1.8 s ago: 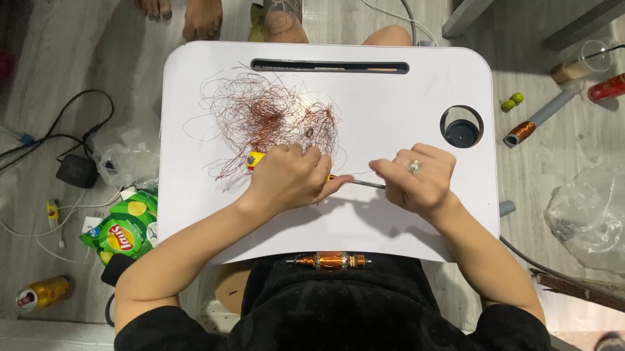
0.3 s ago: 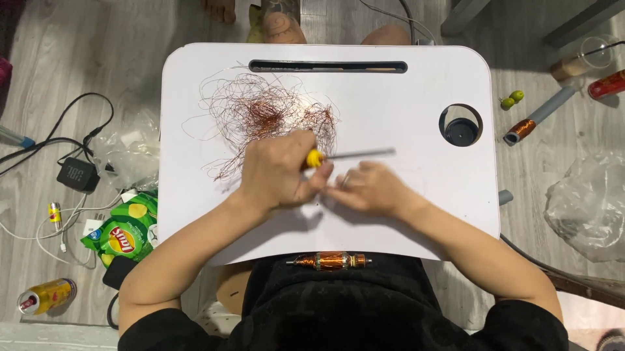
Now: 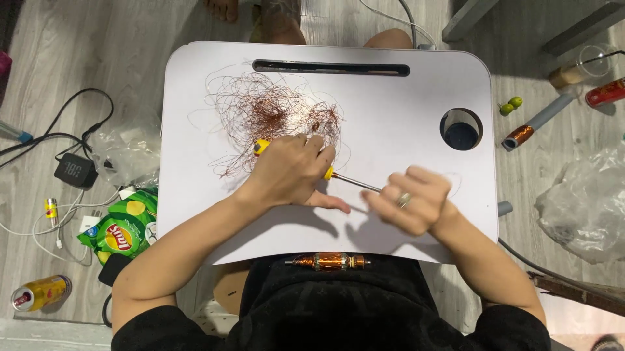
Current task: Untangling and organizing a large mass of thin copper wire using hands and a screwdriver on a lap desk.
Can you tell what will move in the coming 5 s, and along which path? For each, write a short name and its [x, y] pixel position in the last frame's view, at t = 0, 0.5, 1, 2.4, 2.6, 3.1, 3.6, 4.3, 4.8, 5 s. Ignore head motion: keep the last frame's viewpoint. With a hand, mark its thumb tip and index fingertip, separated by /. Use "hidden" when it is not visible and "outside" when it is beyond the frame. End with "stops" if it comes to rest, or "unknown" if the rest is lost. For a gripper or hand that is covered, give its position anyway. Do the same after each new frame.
yellow and red screwdriver: [327, 173] [329, 196] [325, 168] [331, 183] [326, 157] [326, 145] [335, 193] [325, 177] [309, 143] [328, 173]
left hand: [349, 211]/[315, 161] [342, 195]/[314, 185] [347, 193]/[313, 156] [340, 195]/[321, 186] [339, 165]/[321, 168] [331, 150]/[320, 147] [344, 191]/[324, 184] [328, 175]/[315, 164] [316, 138]/[296, 139] [334, 178]/[315, 167]
right hand: [378, 201]/[375, 198] [377, 132]/[377, 141] [351, 205]/[351, 202] [355, 149]/[350, 149] [337, 174]/[335, 173] [340, 201]/[333, 198] [369, 150]/[367, 153] [371, 169]/[350, 169] [342, 179]/[327, 180] [383, 164]/[358, 162]

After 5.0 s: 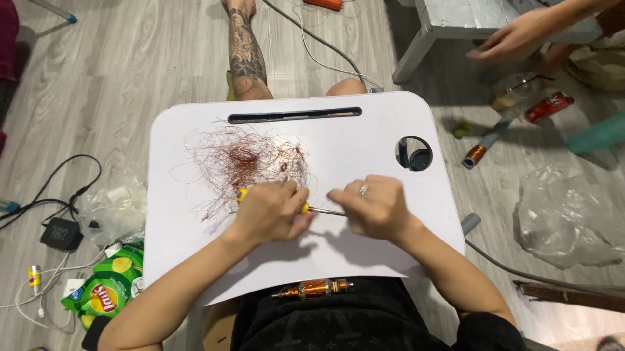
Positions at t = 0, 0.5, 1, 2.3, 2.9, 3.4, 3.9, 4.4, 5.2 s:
yellow and red screwdriver: [305, 208] [297, 187] [311, 222] [315, 213] [297, 187] [310, 213] [304, 214] [294, 196] [296, 189]
left hand: [310, 211]/[293, 203] [304, 194]/[300, 183] [315, 225]/[305, 212] [318, 215]/[313, 200] [307, 198]/[306, 172] [317, 213]/[323, 196] [312, 215]/[311, 209] [301, 205]/[295, 196] [298, 190]/[306, 182]
right hand: [350, 193]/[328, 193] [316, 199]/[306, 201] [333, 203]/[326, 207] [329, 196]/[322, 197] [325, 201]/[315, 198] [333, 192]/[330, 199] [311, 212]/[303, 210] [321, 213]/[314, 212] [316, 209]/[315, 212]

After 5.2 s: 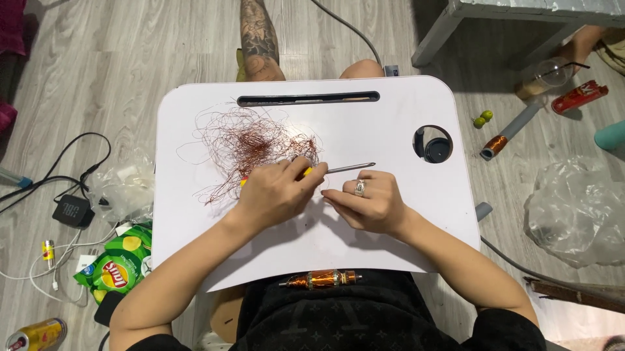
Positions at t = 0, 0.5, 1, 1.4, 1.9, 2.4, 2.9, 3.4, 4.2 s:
yellow and red screwdriver: [310, 173] [326, 202] [313, 170] [325, 205] [317, 170] [326, 189] [321, 176] [300, 189] [310, 173]
left hand: [312, 174]/[321, 165] [333, 205]/[332, 195] [325, 178]/[327, 162] [333, 208]/[331, 199] [321, 174]/[325, 168] [327, 186]/[321, 185] [325, 177]/[322, 173] [322, 195]/[319, 189] [315, 174]/[322, 162]
right hand: [331, 194]/[329, 197] [351, 168]/[348, 173] [335, 190]/[334, 193] [351, 185]/[346, 188] [333, 185]/[331, 189] [348, 175]/[343, 175] [325, 187]/[324, 191] [341, 184]/[334, 188] [341, 184]/[335, 181]

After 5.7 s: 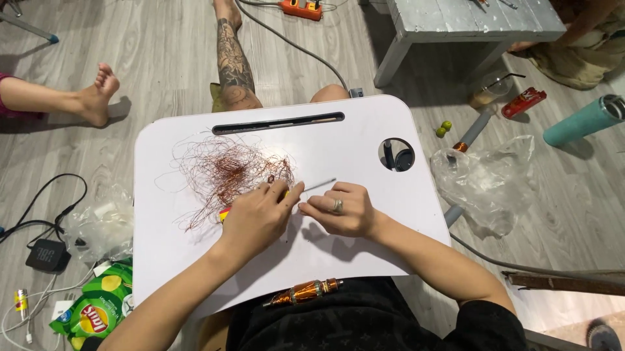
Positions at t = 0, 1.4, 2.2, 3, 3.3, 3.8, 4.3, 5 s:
yellow and red screwdriver: [286, 195] [288, 201] [301, 205] [294, 208] [296, 210] stops
small copper-wound motor armature: hidden hidden hidden [280, 210] [289, 223] [284, 215] stops
left hand: [291, 196]/[299, 187] [294, 201]/[297, 194] [299, 206]/[305, 191] [308, 214]/[304, 196] [292, 201]/[302, 195] [303, 216]/[304, 199] stops
right hand: [304, 208]/[306, 209] [311, 214]/[308, 215] [309, 199]/[308, 201] [314, 200]/[312, 205] [313, 200]/[313, 206] [316, 199]/[317, 208] [311, 213]/[309, 212] [316, 210]/[312, 209]

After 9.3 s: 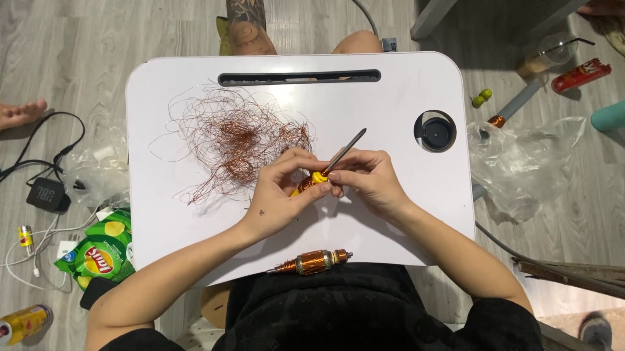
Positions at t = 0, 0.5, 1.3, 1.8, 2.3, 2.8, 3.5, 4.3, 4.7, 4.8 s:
small copper-wound motor armature: [305, 184] [307, 186] [305, 184] [305, 181] [326, 181] [326, 179] [307, 182] [302, 182] [304, 179] [325, 179]
right hand: [332, 177]/[332, 167] [333, 176]/[333, 170] [329, 174]/[332, 166] [327, 170]/[330, 168] [331, 175]/[338, 172] [330, 177]/[347, 173] [330, 173]/[352, 164] [331, 169]/[361, 160] [329, 174]/[355, 167] [331, 174]/[354, 169]

